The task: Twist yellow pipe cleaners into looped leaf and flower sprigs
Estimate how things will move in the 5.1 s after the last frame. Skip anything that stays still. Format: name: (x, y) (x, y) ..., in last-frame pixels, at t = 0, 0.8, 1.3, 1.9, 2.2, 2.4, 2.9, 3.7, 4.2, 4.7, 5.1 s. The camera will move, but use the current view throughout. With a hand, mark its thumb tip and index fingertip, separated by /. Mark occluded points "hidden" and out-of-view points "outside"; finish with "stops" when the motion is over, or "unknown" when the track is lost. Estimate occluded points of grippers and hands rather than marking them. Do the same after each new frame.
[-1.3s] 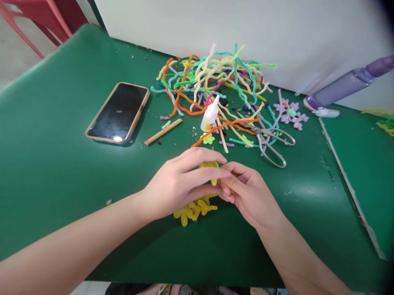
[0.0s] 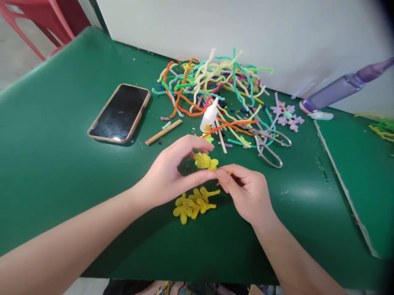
yellow looped pipe cleaner sprig: (207, 163) (215, 186) (202, 134) (200, 139) (204, 132) (201, 140) (198, 144) (192, 133) (195, 134) (195, 134) (193, 140)
left hand: (216, 176)/(215, 153) (212, 191)/(219, 186) (205, 138)/(200, 139) (206, 139)/(203, 133) (200, 142)/(200, 112) (201, 145)/(210, 131) (203, 145)/(203, 144) (201, 134)/(196, 140) (194, 140)/(203, 113) (189, 134)/(199, 133) (193, 140)/(196, 142)
right hand: (216, 172)/(213, 181) (214, 173)/(217, 189) (207, 134)/(205, 144) (211, 147)/(211, 143) (217, 132)/(214, 139) (213, 136)/(213, 142) (207, 145)/(211, 148) (212, 140)/(206, 137) (211, 138)/(205, 138) (208, 136)/(203, 138) (206, 141)/(201, 144)

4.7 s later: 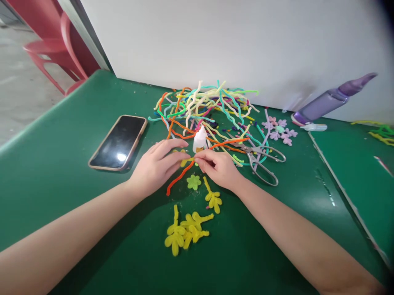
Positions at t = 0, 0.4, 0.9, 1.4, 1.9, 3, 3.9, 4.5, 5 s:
yellow looped pipe cleaner sprig: (185, 159) (182, 165) (175, 160) (182, 160) (190, 163) (188, 161) (195, 168) (193, 165) (193, 165)
left hand: (179, 160)/(188, 158) (182, 165)/(185, 166) (184, 160)/(180, 171) (186, 162)/(183, 163) (187, 163)/(190, 166) (189, 167)/(184, 179) (189, 171)/(188, 171) (185, 169)/(187, 168) (183, 168)/(183, 173)
right hand: (197, 161)/(193, 162) (194, 166)/(191, 168) (193, 168)/(193, 168) (193, 170)/(194, 173) (192, 168)/(196, 174) (192, 170)/(194, 173) stops

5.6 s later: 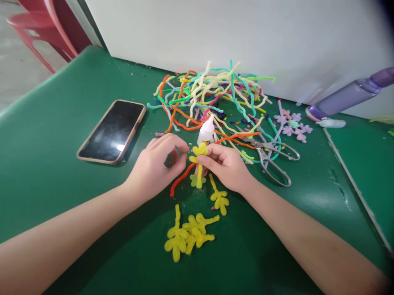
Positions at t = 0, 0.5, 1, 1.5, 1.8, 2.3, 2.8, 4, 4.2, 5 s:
yellow looped pipe cleaner sprig: (199, 157) (199, 158) (201, 158) (198, 153) (198, 152) (198, 155) (198, 153) (197, 160) (196, 160) (180, 148)
left hand: (185, 156)/(186, 156) (194, 163)/(192, 167) (194, 168)/(195, 169) (190, 159)/(193, 161) (191, 158)/(191, 162) (193, 166)/(191, 170) (192, 164)/(189, 166) (192, 160)/(190, 164) (190, 159)/(189, 163) (187, 151)/(187, 152)
right hand: (197, 159)/(198, 162) (197, 163)/(200, 166) (199, 163)/(205, 170) (198, 164)/(197, 163) (201, 159)/(200, 165) (200, 159)/(201, 165) (199, 160)/(202, 162) (198, 162)/(199, 162) (199, 162)/(198, 161) (199, 160)/(198, 155)

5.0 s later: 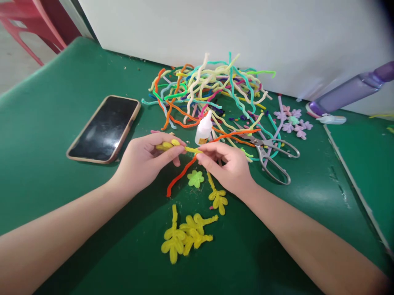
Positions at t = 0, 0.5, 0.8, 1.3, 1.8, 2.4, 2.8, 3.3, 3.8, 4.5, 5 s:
yellow looped pipe cleaner sprig: (176, 146) (177, 150) (176, 151) (185, 180) stops
left hand: (183, 149)/(184, 150) (187, 153)/(185, 156) (185, 153)/(184, 156) (196, 180)/(194, 184) (197, 177)/(199, 175) (193, 164)/(194, 167) (193, 161)/(193, 168) (192, 161)/(192, 166) (189, 160)/(188, 165) (192, 162)/(191, 166) (191, 161)/(192, 165)
right hand: (197, 159)/(195, 153) (200, 158)/(194, 157) (218, 143)/(208, 143) (231, 128)/(223, 143) (227, 128)/(220, 144) (226, 125)/(220, 142) (225, 126)/(219, 142) (226, 126)/(220, 143) (236, 124)/(226, 142) (255, 128)/(248, 128) (252, 130)/(243, 132)

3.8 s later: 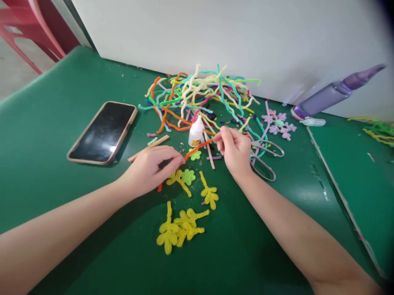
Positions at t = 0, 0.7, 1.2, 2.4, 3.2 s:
right hand: (223, 127)/(215, 143) (242, 130)/(236, 130) (240, 132)/(232, 133) (257, 118)/(257, 111) (247, 121)/(247, 114)

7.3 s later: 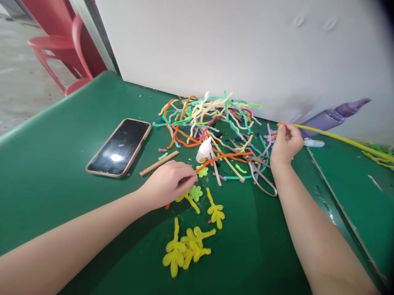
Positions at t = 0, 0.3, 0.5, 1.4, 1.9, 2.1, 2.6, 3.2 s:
long yellow pipe cleaner: (336, 137) (329, 124) (338, 123) (280, 58) (225, 101) (224, 100) (300, 43) (284, 167)
right hand: (282, 127)/(281, 122) (278, 126)/(277, 125) (274, 128)/(276, 124) (268, 132)/(259, 128) (264, 134)/(255, 133) (264, 133)/(256, 130) (267, 134)/(284, 110) (266, 135)/(282, 110)

